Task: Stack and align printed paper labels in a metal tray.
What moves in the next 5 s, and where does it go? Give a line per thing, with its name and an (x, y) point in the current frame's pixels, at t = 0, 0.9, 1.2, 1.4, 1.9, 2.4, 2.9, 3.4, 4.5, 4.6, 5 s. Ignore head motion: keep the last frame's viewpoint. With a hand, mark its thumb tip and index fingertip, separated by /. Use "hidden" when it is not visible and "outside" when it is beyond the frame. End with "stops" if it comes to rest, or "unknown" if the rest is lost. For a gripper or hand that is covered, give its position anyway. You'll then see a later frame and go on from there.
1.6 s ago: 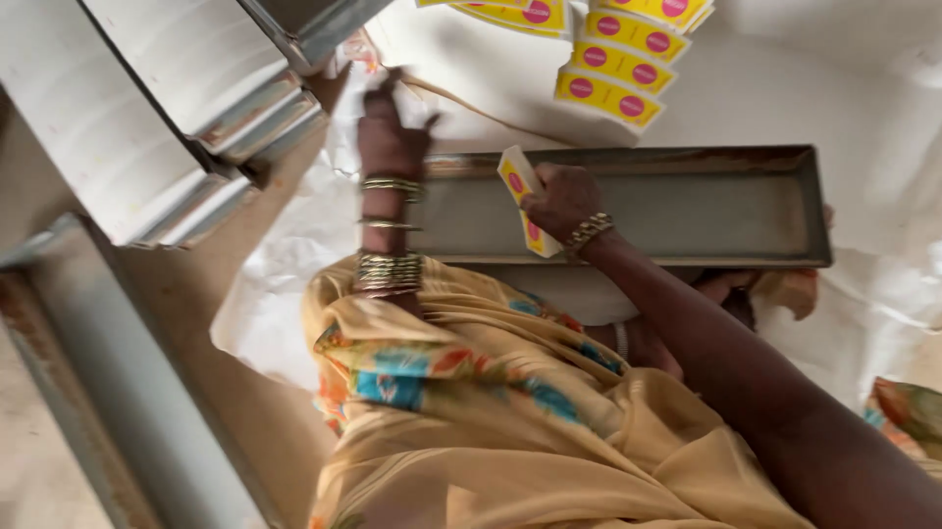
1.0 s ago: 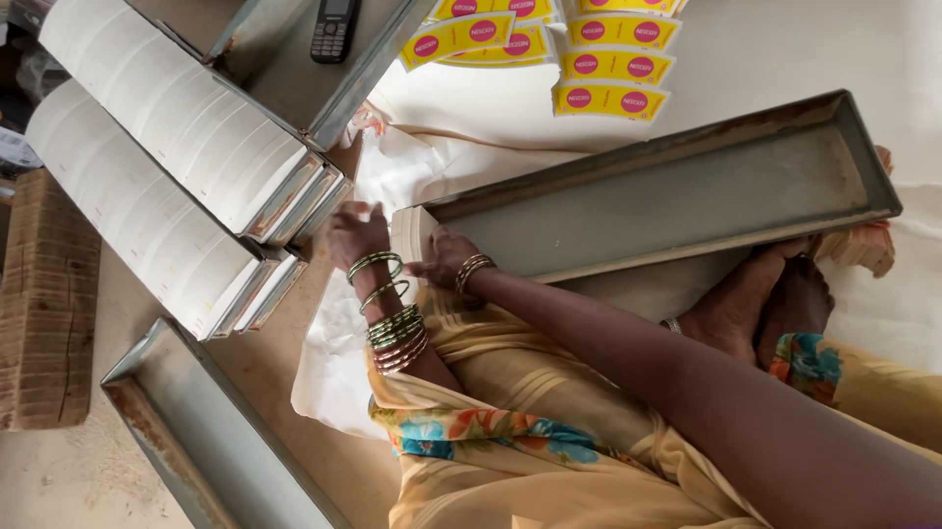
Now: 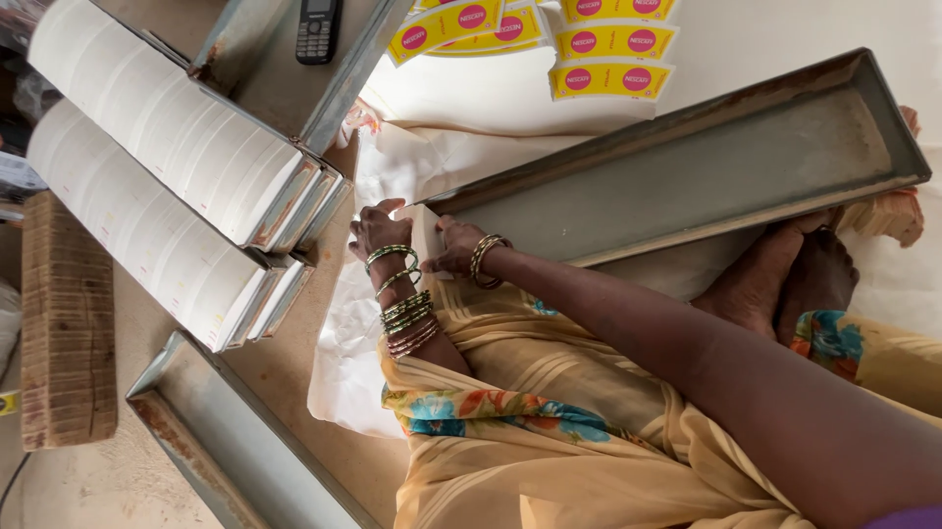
stack of yellow printed labels: (422, 240) (404, 254) (396, 260) stops
bunch of yellow printed labels: outside outside outside outside outside outside outside outside (792, 4) (772, 46) (664, 162)
left hand: (408, 225)/(399, 206) (416, 146)/(394, 125) (479, 90)/(470, 49) (462, 103)/(439, 67) (467, 107)/(449, 72) (475, 117)/(458, 81) (469, 116)/(450, 82) (473, 116)/(458, 82) (549, 10)/outside (579, 51)/(528, 18) (592, 136)/(581, 118)
right hand: (421, 271)/(440, 227) (489, 253)/(497, 232) outside outside outside outside outside outside outside outside/(766, 3) (661, 53)/(644, 75)

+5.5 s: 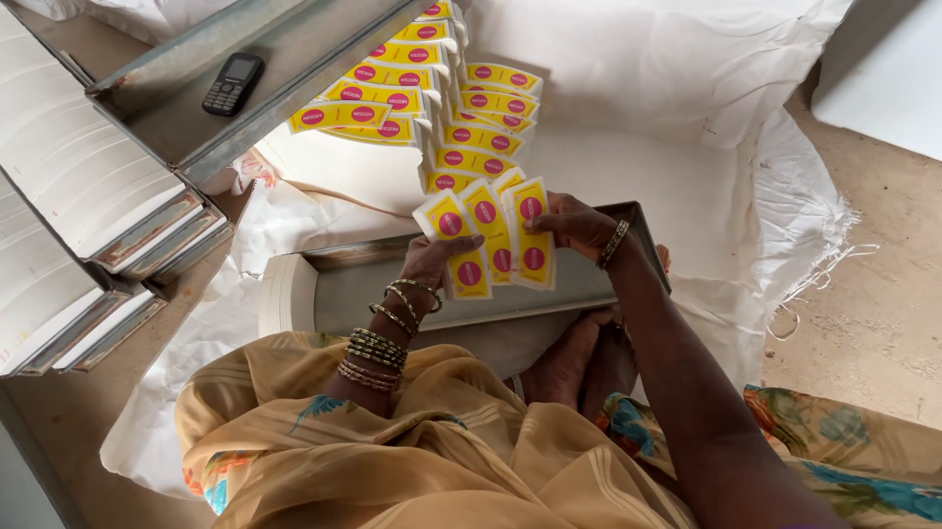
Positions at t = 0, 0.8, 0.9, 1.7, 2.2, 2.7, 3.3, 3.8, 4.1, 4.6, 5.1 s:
bunch of yellow printed labels: (489, 232) (468, 221) (470, 221) (479, 272) (467, 211) (470, 250) (468, 243) (475, 240) (473, 240) (467, 259) (467, 260)
left hand: (476, 241)/(471, 232) (461, 226)/(454, 218) (460, 226)/(454, 216) (454, 257)/(452, 257) (456, 223)/(452, 207) (457, 253)/(455, 249) (455, 251)/(452, 240) (460, 255)/(459, 244) (465, 260)/(462, 249) (464, 246)/(462, 243) (464, 254)/(453, 248)
right hand: (527, 224)/(512, 210) (487, 210)/(496, 176) (492, 210)/(495, 191) (509, 246)/(493, 239) (506, 213)/(497, 178) (496, 267)/(495, 227) (508, 247)/(510, 233) (506, 245)/(506, 225) (492, 257)/(497, 221) (488, 264)/(496, 239) (474, 268)/(492, 247)

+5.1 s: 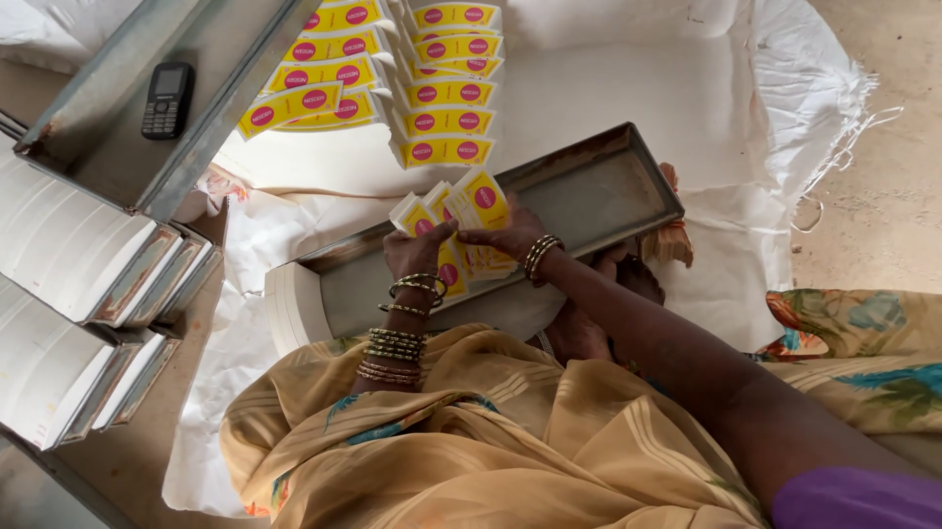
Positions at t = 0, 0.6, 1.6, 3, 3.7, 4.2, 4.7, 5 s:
bunch of yellow printed labels: (456, 228) (459, 228) (450, 215) (454, 216) (453, 223) (439, 181) (460, 182) (447, 196)
left hand: (451, 222)/(440, 218) (446, 222)/(435, 217) (442, 217)/(433, 215) (455, 212)/(444, 205) (446, 225)/(439, 220) (449, 198)/(435, 190) (430, 210)/(416, 191) (443, 216)/(435, 200)
right hand: (464, 236)/(480, 207) (478, 224)/(483, 202) (462, 224)/(483, 180) (485, 201)/(476, 195) (487, 205)/(484, 197) (463, 176)/(481, 156) (514, 141)/(491, 130) (473, 174)/(451, 145)

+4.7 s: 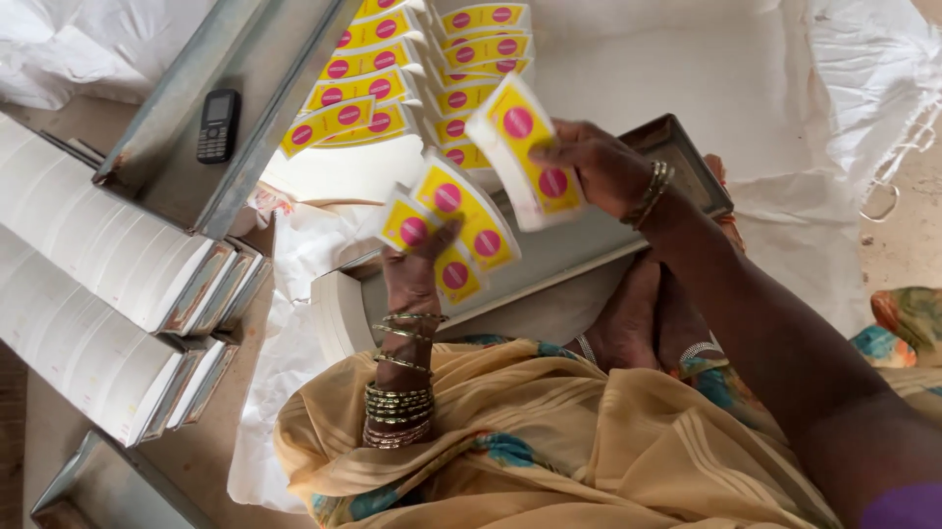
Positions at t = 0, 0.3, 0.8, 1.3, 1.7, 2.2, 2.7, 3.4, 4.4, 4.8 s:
bunch of yellow printed labels: (483, 198) (471, 214) (438, 210) (502, 170) (469, 218) (480, 202) (492, 232) (493, 233) (491, 218) (484, 237)
left hand: (454, 229)/(439, 210) (468, 234)/(459, 217) (447, 223)/(428, 202) (418, 219)/(429, 218) (413, 218)/(445, 194) (497, 223)/(476, 197) (495, 243)/(474, 214) (489, 269)/(464, 214) (486, 251)/(463, 226) (477, 271)/(456, 208)
right hand: (534, 154)/(511, 142) (494, 193)/(471, 162) (460, 229)/(470, 186) (550, 126)/(527, 134) (468, 224)/(459, 211) (488, 227)/(474, 184) (512, 251)/(502, 209) (517, 254)/(489, 195) (503, 232)/(485, 190) (510, 254)/(481, 196)

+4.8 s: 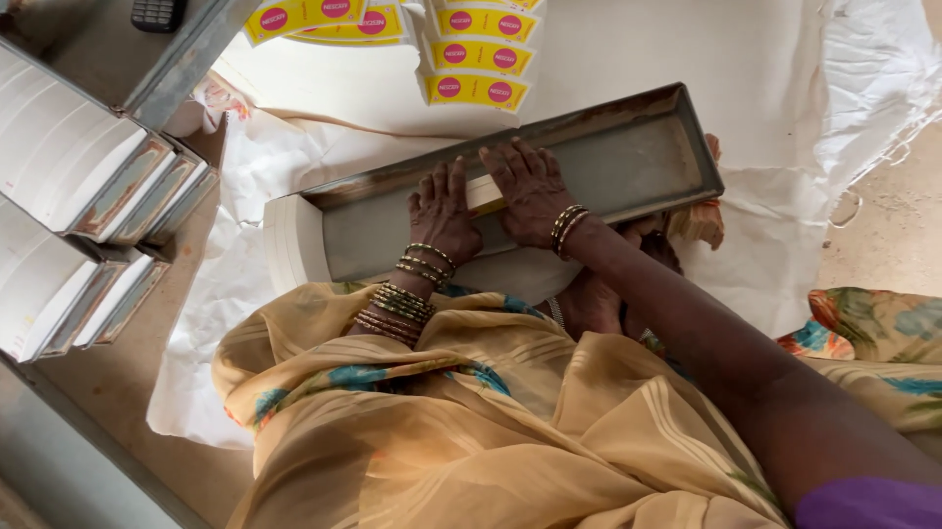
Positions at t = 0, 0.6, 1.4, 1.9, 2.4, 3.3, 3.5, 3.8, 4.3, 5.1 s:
bunch of yellow printed labels: (483, 193) (498, 182) (489, 195) (488, 172) (483, 194) (469, 193) (423, 216) (364, 232) (324, 251) (329, 268)
left hand: (468, 226)/(459, 157) (500, 203)/(482, 162) (462, 228)/(458, 188) (474, 210)/(453, 180) (468, 219)/(457, 176) (467, 206)/(443, 149) (327, 151)/(276, 111) (193, 168)/(193, 176) (198, 182)/(192, 172) (217, 188)/(218, 179)
right hand: (505, 215)/(488, 148) (508, 208)/(509, 168) (517, 207)/(493, 151) (501, 190)/(489, 119) (515, 217)/(490, 153) (478, 222)/(479, 180) (422, 237)/(438, 200) (362, 256)/(383, 219) (304, 285)/(353, 249) (309, 247)/(329, 200)

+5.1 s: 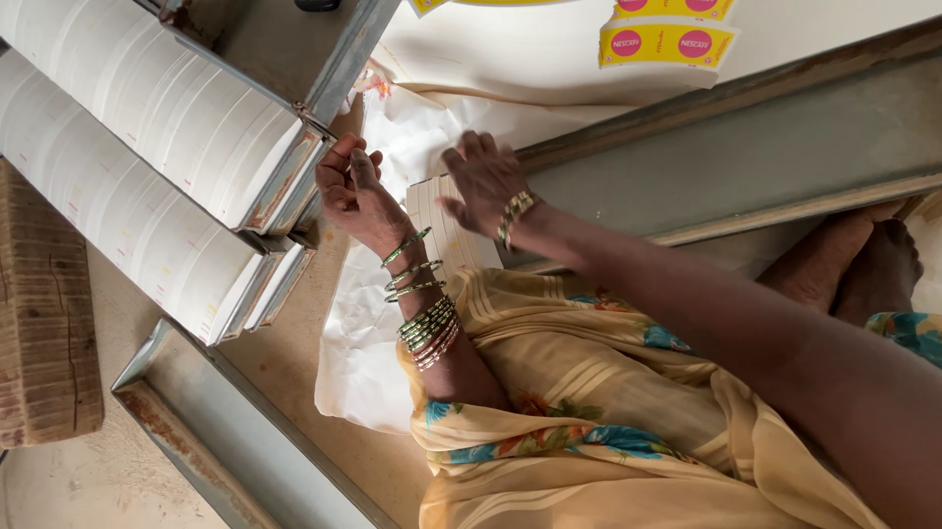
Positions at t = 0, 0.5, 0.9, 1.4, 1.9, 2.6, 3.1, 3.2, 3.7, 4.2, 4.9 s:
bunch of yellow printed labels: (462, 228) (464, 229) (461, 231) (455, 168) stops
left hand: (357, 154)/(355, 143) (362, 154)/(363, 143) (364, 157)/(364, 146) (349, 186)/(343, 176) (595, 113)/(589, 92) (640, 102)/(630, 101) (639, 85)/(630, 88) (638, 84)/(628, 87) (633, 76)/(626, 79) (630, 73)/(623, 75) (631, 70)/(628, 68)
right hand: (441, 207)/(457, 152) (435, 208)/(444, 181) (433, 217)/(441, 183) (414, 239)/(403, 196) outside outside outside outside outside outside outside

